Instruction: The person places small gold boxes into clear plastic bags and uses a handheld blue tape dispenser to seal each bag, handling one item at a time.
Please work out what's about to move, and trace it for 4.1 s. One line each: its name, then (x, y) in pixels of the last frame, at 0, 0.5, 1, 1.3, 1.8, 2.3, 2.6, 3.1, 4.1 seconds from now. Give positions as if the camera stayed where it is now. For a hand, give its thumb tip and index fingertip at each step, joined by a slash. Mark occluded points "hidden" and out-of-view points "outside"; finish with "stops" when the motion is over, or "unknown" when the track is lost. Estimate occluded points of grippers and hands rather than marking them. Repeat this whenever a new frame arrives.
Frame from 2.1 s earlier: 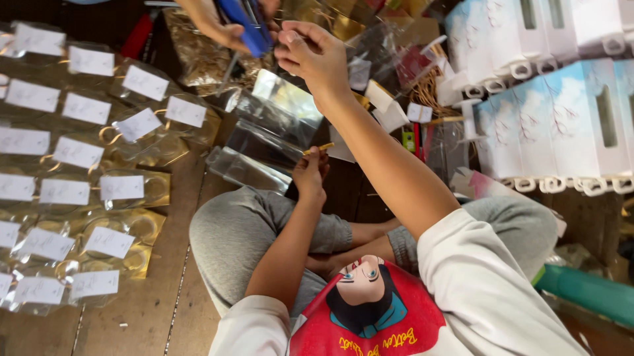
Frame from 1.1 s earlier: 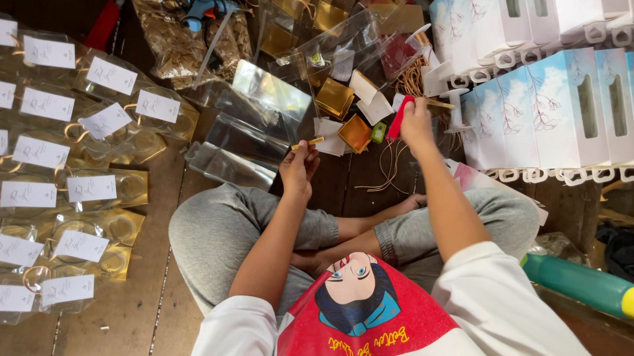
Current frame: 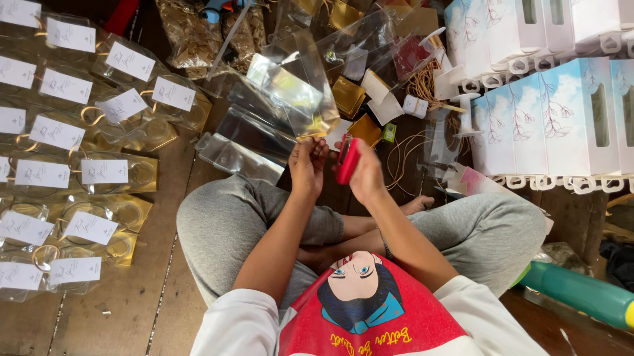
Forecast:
red stapler: (347, 160) (366, 142) (341, 151) (338, 157) (338, 152) (350, 150) (348, 150) (335, 143) (338, 150)
clear plastic box with gold base: (302, 89) (321, 86) (305, 85) (305, 83) (313, 80) (332, 84) (338, 76) (292, 87) (288, 111)
left hand: (312, 138)/(316, 140) (317, 136)/(326, 135) (320, 134)/(321, 141) (322, 132)/(320, 141) (330, 135)/(327, 144) (312, 130)/(319, 133) (321, 135)/(325, 132) (326, 136)/(328, 140) (325, 151)/(323, 152)
right hand: (359, 140)/(344, 137) (349, 127)/(364, 120) (341, 135)/(343, 130) (338, 143)/(335, 132) (342, 140)/(337, 131) (356, 138)/(348, 126) (358, 138)/(356, 130) (329, 148)/(341, 138) (332, 160)/(339, 143)

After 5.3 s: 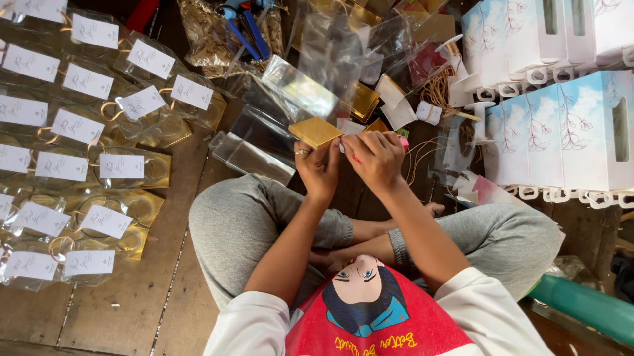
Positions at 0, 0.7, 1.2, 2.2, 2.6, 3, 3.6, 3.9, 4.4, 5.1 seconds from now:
red stapler: (381, 148) (380, 143) (362, 145) (418, 162) (420, 158) (424, 152) stops
blue stapler: (251, 37) (251, 37) (251, 37) (251, 37) (251, 37) (237, 32) (288, 36) (359, 144) (374, 149) (346, 157)
clear plastic box with gold base: (322, 87) (341, 91) (334, 90) (254, 102) (238, 90) (236, 96) (245, 89) (297, 80) (327, 78) (314, 81)
left hand: (337, 140)/(335, 140) (343, 139)/(340, 146) (344, 138)/(342, 141) (280, 129)/(290, 133) (273, 127)/(285, 130) (266, 131)/(279, 135) (276, 125)/(286, 123) (321, 129)/(326, 134) (343, 138)/(343, 145) (337, 133)/(336, 138)
right hand: (348, 136)/(347, 142) (353, 137)/(353, 141) (351, 138)/(352, 139) (415, 142)/(430, 135) (369, 98)/(382, 101) (255, 58)/(242, 26) (292, 61)/(302, 45) (355, 140)/(352, 131) (349, 137)/(361, 135) (357, 154)/(347, 134)

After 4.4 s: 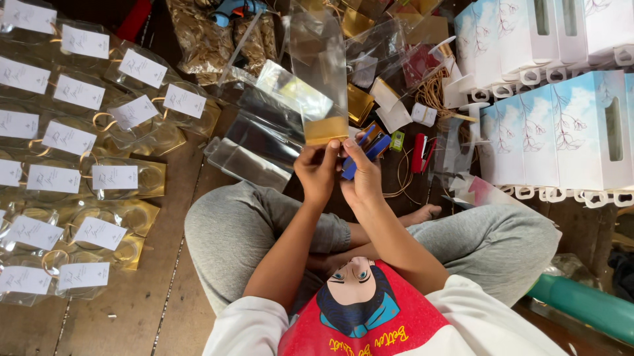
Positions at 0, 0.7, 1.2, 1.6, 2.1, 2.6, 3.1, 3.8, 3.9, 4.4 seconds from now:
blue stapler: (367, 153) (343, 162) (340, 163) (345, 163) (346, 162) (356, 167) (343, 168) (340, 171) (342, 167) (359, 164)
clear plastic box with gold base: (320, 81) (307, 85) (314, 83) (329, 90) (340, 91) (331, 92) (348, 87) (344, 96) (345, 94) (363, 95)
left hand: (337, 141)/(337, 148) (331, 136)/(330, 141) (333, 141)/(328, 139) (343, 146)/(337, 141) (337, 149)/(337, 138) (326, 139)/(332, 144) stops
right hand: (344, 140)/(355, 137) (352, 157)/(341, 137) (349, 155)/(342, 137) (360, 146)/(349, 136) (363, 142)/(349, 140) (372, 152)/(352, 142) (357, 156)/(341, 149) (358, 155)/(338, 149) (360, 151)/(339, 150) (374, 151)/(360, 146)

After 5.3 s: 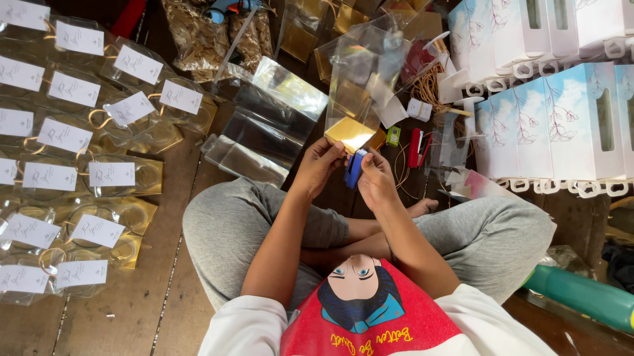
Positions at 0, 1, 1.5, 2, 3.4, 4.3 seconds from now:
blue stapler: (355, 168) (406, 166) (381, 165) (370, 172) (371, 166) (368, 162)
clear plastic box with gold base: (362, 94) (338, 167) (344, 172) (343, 175) (341, 173) (340, 169)
left hand: (345, 141)/(344, 147) (344, 157)/(344, 147) (347, 159)/(348, 157) (348, 160)/(347, 157) (354, 159)/(350, 156) (358, 160)/(356, 158)
right hand: (367, 154)/(352, 149) (390, 162)/(391, 156) (376, 164)/(370, 159) (368, 171)/(364, 169) (360, 158)/(359, 160) (359, 164)/(359, 159)

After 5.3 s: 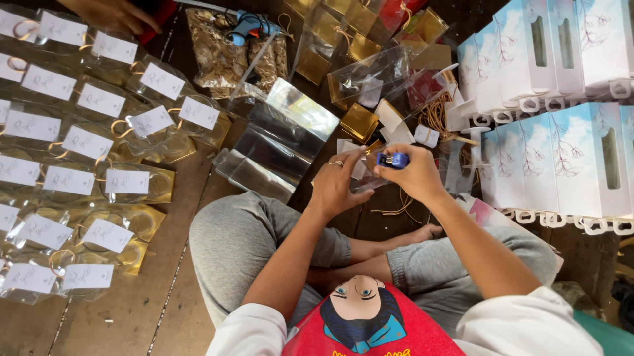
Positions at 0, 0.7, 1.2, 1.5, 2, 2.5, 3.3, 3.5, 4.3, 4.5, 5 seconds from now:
blue stapler: (392, 159) (332, 131) (294, 113) (311, 133) (385, 176) (376, 199) (387, 205) stops
clear plastic box sleeve: hidden (270, 148) (269, 136) (267, 131) (293, 129) (308, 132) (354, 167) (372, 181) (352, 163) (345, 175) (384, 175)
left hand: (370, 193)/(363, 146) (313, 150)/(264, 152) (285, 148)/(260, 157) (299, 139)/(260, 152) (294, 143)/(291, 141) (300, 146)/(299, 139) (356, 175)/(335, 148) (375, 193)/(372, 184) (342, 173)/(339, 147) (352, 173)/(344, 161) (354, 173)/(326, 159)

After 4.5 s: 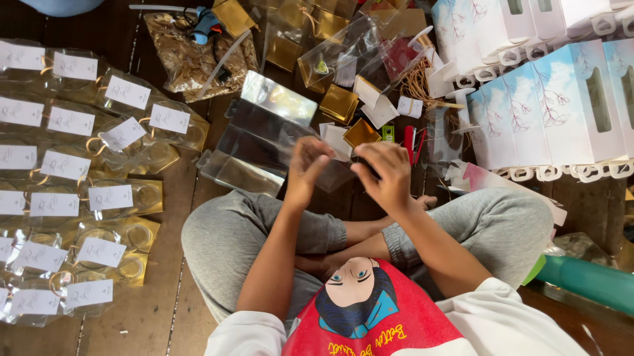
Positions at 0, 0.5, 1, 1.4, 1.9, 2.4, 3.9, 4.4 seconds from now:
clear plastic box sleeve: (322, 158) (363, 153) (321, 142) (310, 146) (310, 152) (346, 160) (315, 158) (309, 156)
left hand: (329, 156)/(320, 145) (334, 156)/(305, 145) (309, 152)/(326, 170) (326, 155)/(334, 169) (319, 151)/(302, 140) (351, 172)/(334, 130) (288, 139)/(292, 136) (284, 139)/(289, 133)
right hand: (349, 169)/(353, 153) (379, 144)/(379, 146) (345, 162)/(348, 158) (346, 162)/(348, 163) (333, 187)/(333, 181) (381, 138)/(356, 129) (374, 129)/(367, 122) (361, 149)/(379, 116)

